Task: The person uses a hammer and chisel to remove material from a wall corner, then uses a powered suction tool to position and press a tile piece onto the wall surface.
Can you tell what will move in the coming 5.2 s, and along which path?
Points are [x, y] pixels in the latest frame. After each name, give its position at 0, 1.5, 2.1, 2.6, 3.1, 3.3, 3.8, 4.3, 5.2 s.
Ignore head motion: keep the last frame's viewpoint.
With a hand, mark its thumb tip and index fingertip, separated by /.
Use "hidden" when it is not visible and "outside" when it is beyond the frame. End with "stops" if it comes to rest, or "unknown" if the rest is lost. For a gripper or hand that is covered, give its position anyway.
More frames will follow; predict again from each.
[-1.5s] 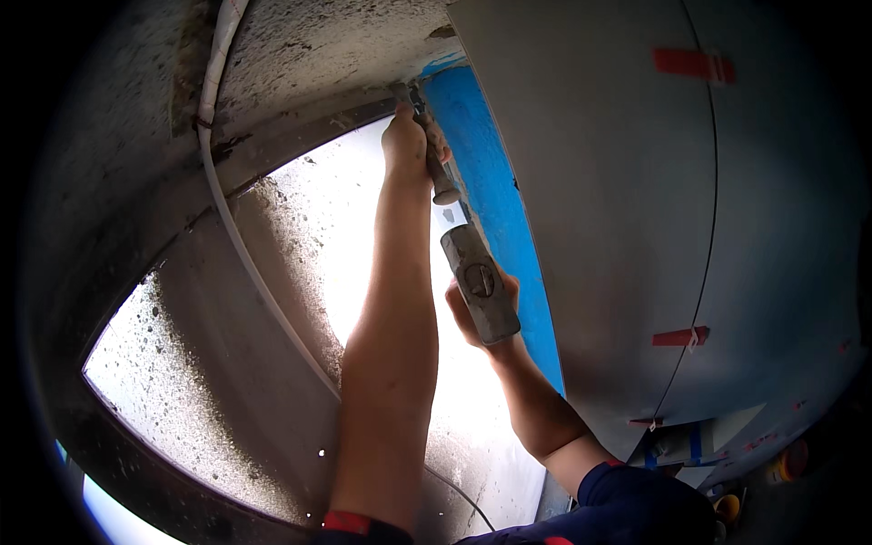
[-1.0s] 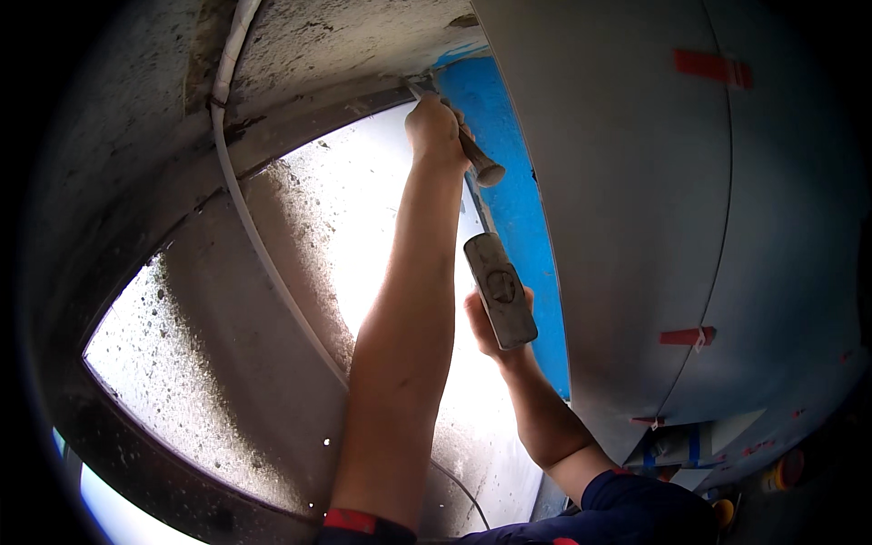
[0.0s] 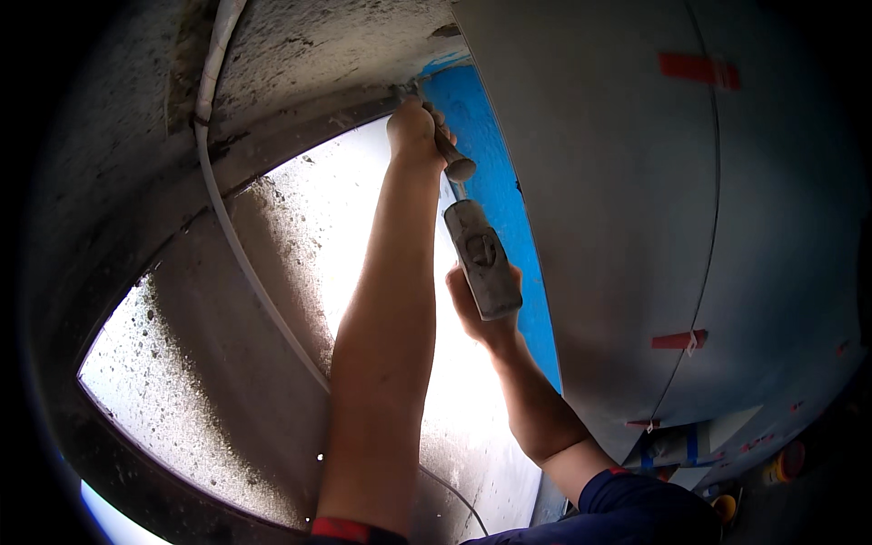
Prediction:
club hammer with wooden handle: [482, 262] [477, 215] [520, 445] [598, 462] [632, 501] [640, 510] outside outside outside
steel chisel: [439, 134] [440, 131] [472, 160] [492, 327] [627, 464] [687, 491] outside outside outside
left hand: [416, 101]/[427, 110] [426, 92]/[438, 108] [470, 143]/[466, 150] [479, 296]/[515, 312] [678, 479]/[664, 454] [630, 374]/[589, 343] [572, 305]/[545, 263] unknown
right hand: [445, 276]/[460, 274] [454, 231]/[461, 228] [481, 462]/[483, 452] [571, 465]/[577, 438] [642, 504]/[642, 480] [649, 518]/[653, 501] outside outside outside

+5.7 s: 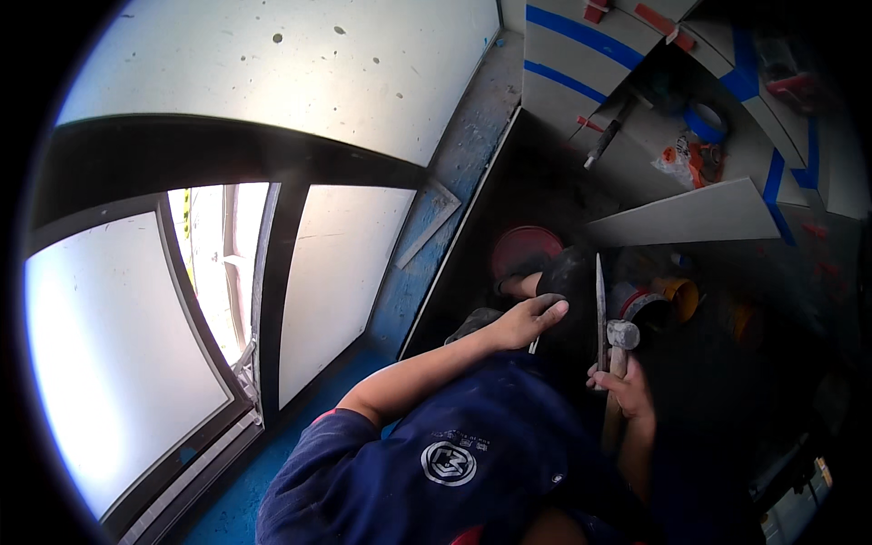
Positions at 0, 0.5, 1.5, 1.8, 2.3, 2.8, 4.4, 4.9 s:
club hammer with wooden handle: [619, 368] [487, 295] [429, 210] [429, 210] [429, 210] [429, 210] [429, 210] hidden
steel chisel: [601, 327] [425, 265] [387, 299] [386, 290] hidden hidden hidden hidden
teal powered suction tool: [664, 93] [664, 93] [664, 93] [664, 93] [664, 93] [625, 66] [638, 231] [635, 229]
long grey tile piece: [692, 219] [692, 219] [692, 219] [692, 219] [692, 219] [692, 219] [669, 165] [662, 190]
left hand: [563, 303]/[564, 301] [433, 272]/[428, 276] [400, 297]/[395, 289] [429, 281]/[426, 270] [613, 143]/[614, 129] [628, 47]/[622, 31] [614, 217]/[619, 205] [621, 216]/[620, 213]
right hand: [599, 375]/[600, 355] [474, 285]/[481, 283] [436, 253]/[439, 255] [544, 291]/[544, 293] [602, 367]/[598, 366] [604, 370]/[603, 369] [622, 235]/[631, 231] [620, 234]/[629, 231]

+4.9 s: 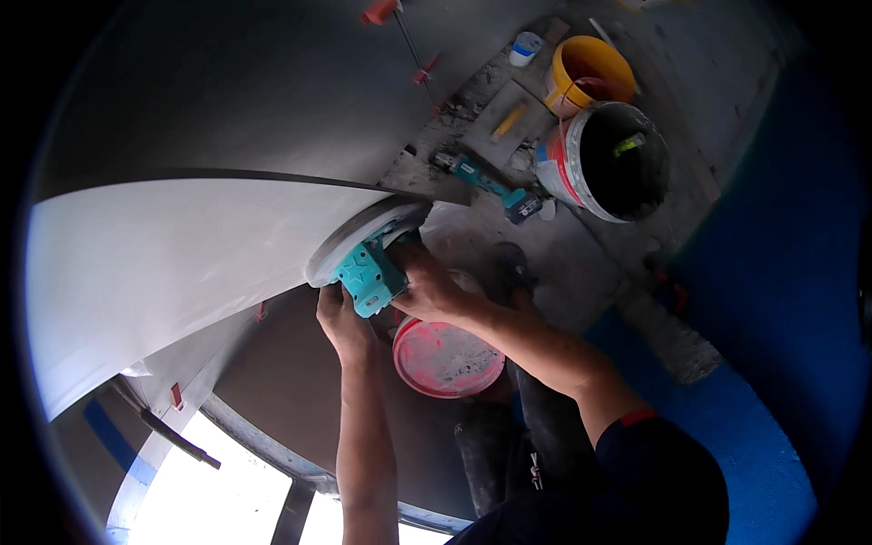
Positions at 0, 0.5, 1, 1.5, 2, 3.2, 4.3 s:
long grey tile piece: [232, 252] [246, 255] [252, 268] [258, 264] [259, 269] [210, 255] [272, 164]
left hand: [347, 278]/[349, 266] [356, 276]/[350, 270] [375, 281]/[354, 278] [385, 280]/[355, 276] [384, 279]/[356, 276] [345, 281]/[342, 274] [371, 284]/[356, 274]
right hand: [384, 288]/[380, 265] [377, 296]/[374, 264] [379, 329]/[373, 266] [382, 333]/[371, 265] [378, 325]/[374, 266] [368, 294]/[372, 269] [385, 278]/[391, 253]

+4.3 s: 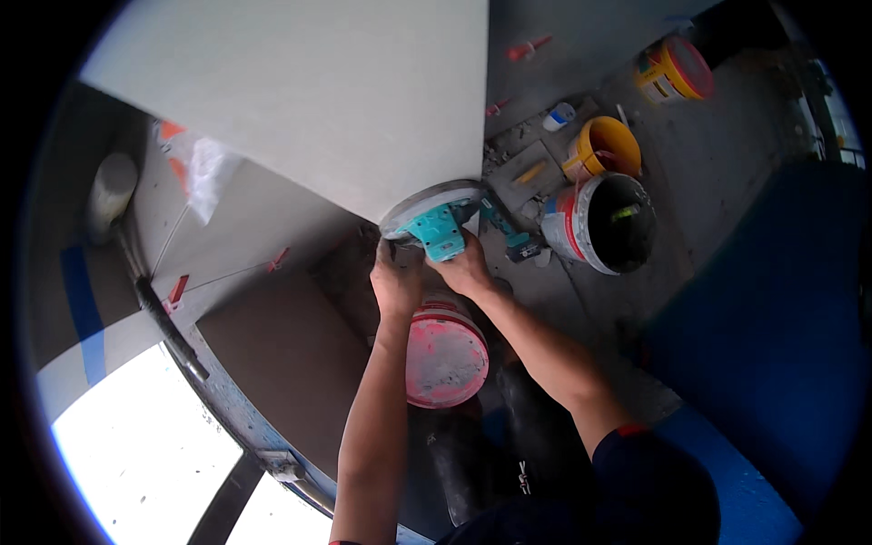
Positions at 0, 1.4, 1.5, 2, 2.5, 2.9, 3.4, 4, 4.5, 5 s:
teal powered suction tool: [436, 223] [413, 233] [415, 232] [415, 233] [420, 230] [431, 226] [456, 210] [454, 208] [437, 218] [426, 235]
long grey tile piece: [368, 123] [319, 183] [320, 183] [320, 180] [327, 177] [315, 141] [473, 78] [474, 47] [334, 98] [277, 185]
left hand: [411, 254]/[395, 244] [408, 241]/[392, 245] [410, 242]/[393, 244] [408, 240]/[395, 245] [412, 240]/[395, 242] [401, 297]/[388, 286] [417, 474]/[412, 469] [425, 496]/[423, 492] [401, 359]/[392, 345] [385, 252]/[378, 230]
right hand: [426, 251]/[436, 233] [413, 249]/[419, 239] [414, 248]/[420, 238] [413, 246]/[417, 240] [421, 240]/[425, 237] [421, 244]/[429, 234] [445, 236]/[454, 222] [443, 238]/[448, 223] [424, 251]/[436, 229] [475, 238]/[489, 197]

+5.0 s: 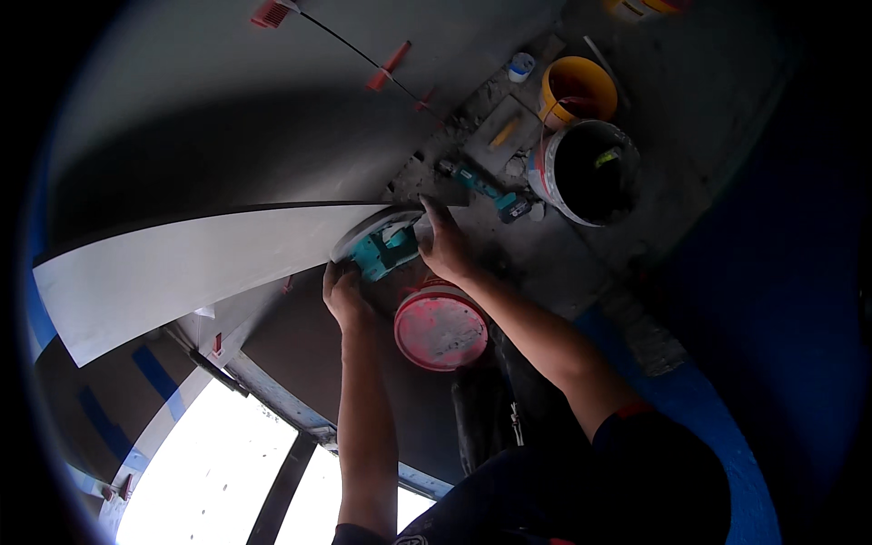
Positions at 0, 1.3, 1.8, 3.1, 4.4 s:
teal powered suction tool: [381, 247] [430, 246] [429, 390] outside outside
long grey tile piece: [252, 256] [375, 187] [132, 380] hidden hidden
left hand: [348, 273]/[342, 254] [346, 298]/[346, 282] [299, 538]/[292, 517] outside outside
right hand: [421, 240]/[422, 201] [426, 276]/[435, 248] [438, 418]/[430, 394] outside unknown

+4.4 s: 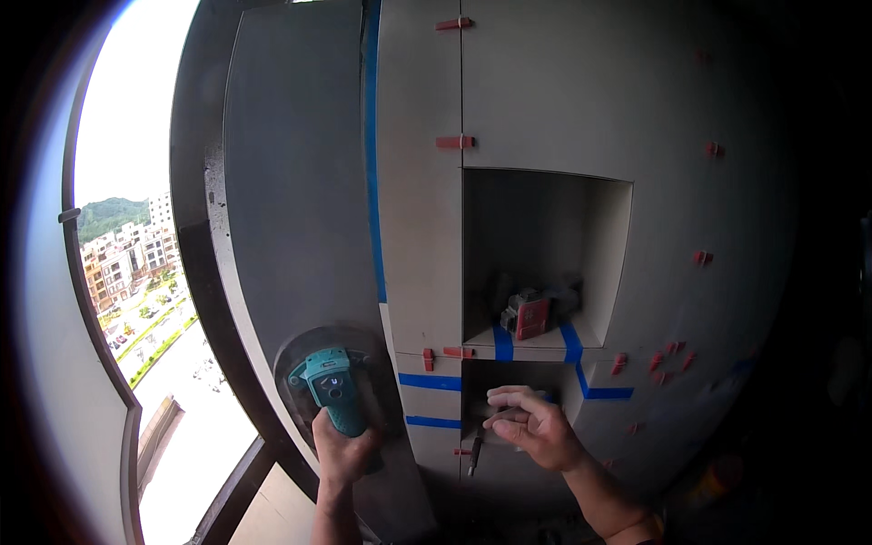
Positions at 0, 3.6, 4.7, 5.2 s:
long grey tile piece: [307, 259] [398, 224] stops
left hand: [379, 420]/[369, 408] [387, 120]/[386, 115] [403, 132]/[401, 128] [401, 133]/[398, 130]

